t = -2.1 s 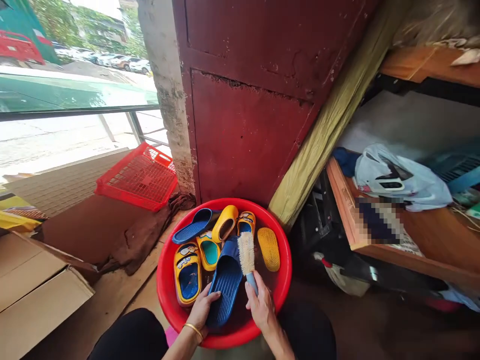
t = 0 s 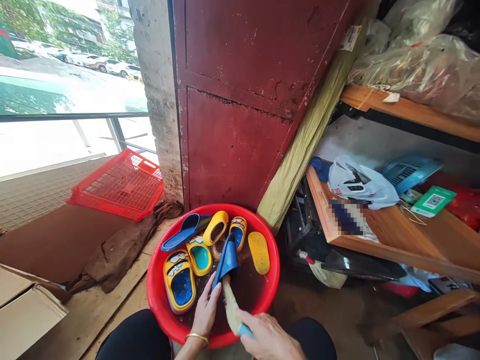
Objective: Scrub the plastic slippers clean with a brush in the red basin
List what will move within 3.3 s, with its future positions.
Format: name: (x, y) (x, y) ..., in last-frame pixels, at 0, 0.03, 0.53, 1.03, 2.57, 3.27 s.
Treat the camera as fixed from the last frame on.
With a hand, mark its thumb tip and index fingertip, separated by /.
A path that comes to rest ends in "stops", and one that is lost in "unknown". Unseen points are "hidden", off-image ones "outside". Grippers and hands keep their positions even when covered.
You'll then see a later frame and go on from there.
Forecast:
scrub brush with light blue handle: (233, 310) (238, 318) (230, 269) (227, 298) (246, 283) (245, 278)
dark blue plastic slipper: (225, 264) (227, 266) (229, 271) (232, 266) (218, 274) (223, 273)
left hand: (220, 287)/(218, 274) (222, 288)/(219, 274) (225, 291)/(223, 278) (219, 288)/(222, 279) (208, 281)/(207, 265) (207, 286)/(215, 267)
right hand: (249, 337)/(234, 313) (255, 341)/(239, 316) (236, 293)/(235, 273) (231, 333)/(228, 306) (245, 292)/(244, 270) (264, 298)/(252, 284)

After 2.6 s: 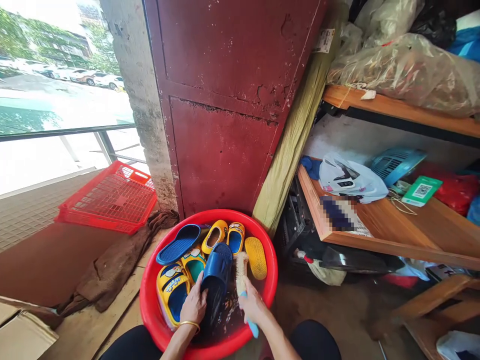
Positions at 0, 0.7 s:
right hand: (242, 296)/(241, 274) (262, 301)/(250, 287)

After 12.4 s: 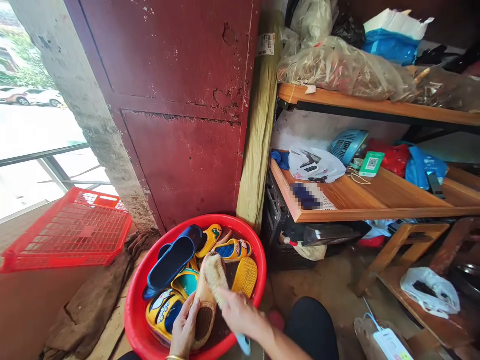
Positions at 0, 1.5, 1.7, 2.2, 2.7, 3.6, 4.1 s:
scrub brush with light blue handle: (222, 292) (215, 315) (220, 293) (246, 282) (228, 299) (196, 324) (245, 276)
beige flip-flop with brown tread: (205, 305) hidden (208, 297) (202, 296) hidden hidden (201, 296)
right hand: (227, 305)/(220, 287) (228, 350)/(215, 322) (235, 318)/(224, 299) (253, 299)/(241, 292) (230, 320)/(223, 296) (217, 349)/(201, 338) (260, 291)/(247, 280)

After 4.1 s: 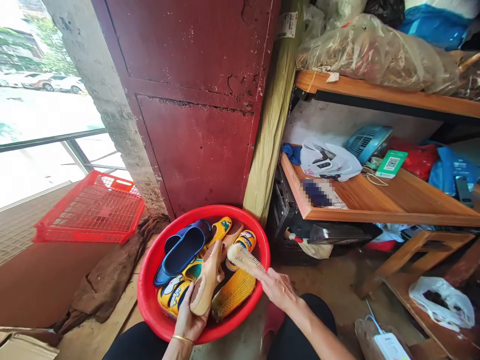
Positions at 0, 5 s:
scrub brush with light blue handle: (249, 265) (236, 255)
right hand: (263, 281)/(250, 269) (246, 269)/(240, 269)

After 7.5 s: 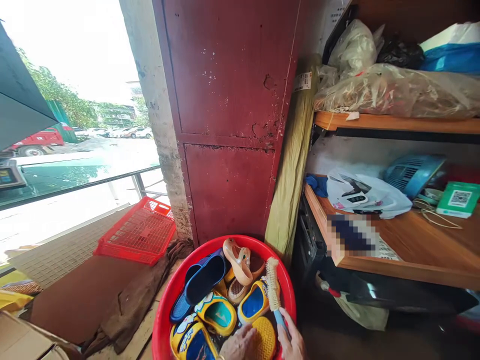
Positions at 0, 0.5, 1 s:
yellow slipper with green cartoon decoration: hidden (254, 338) (228, 335)

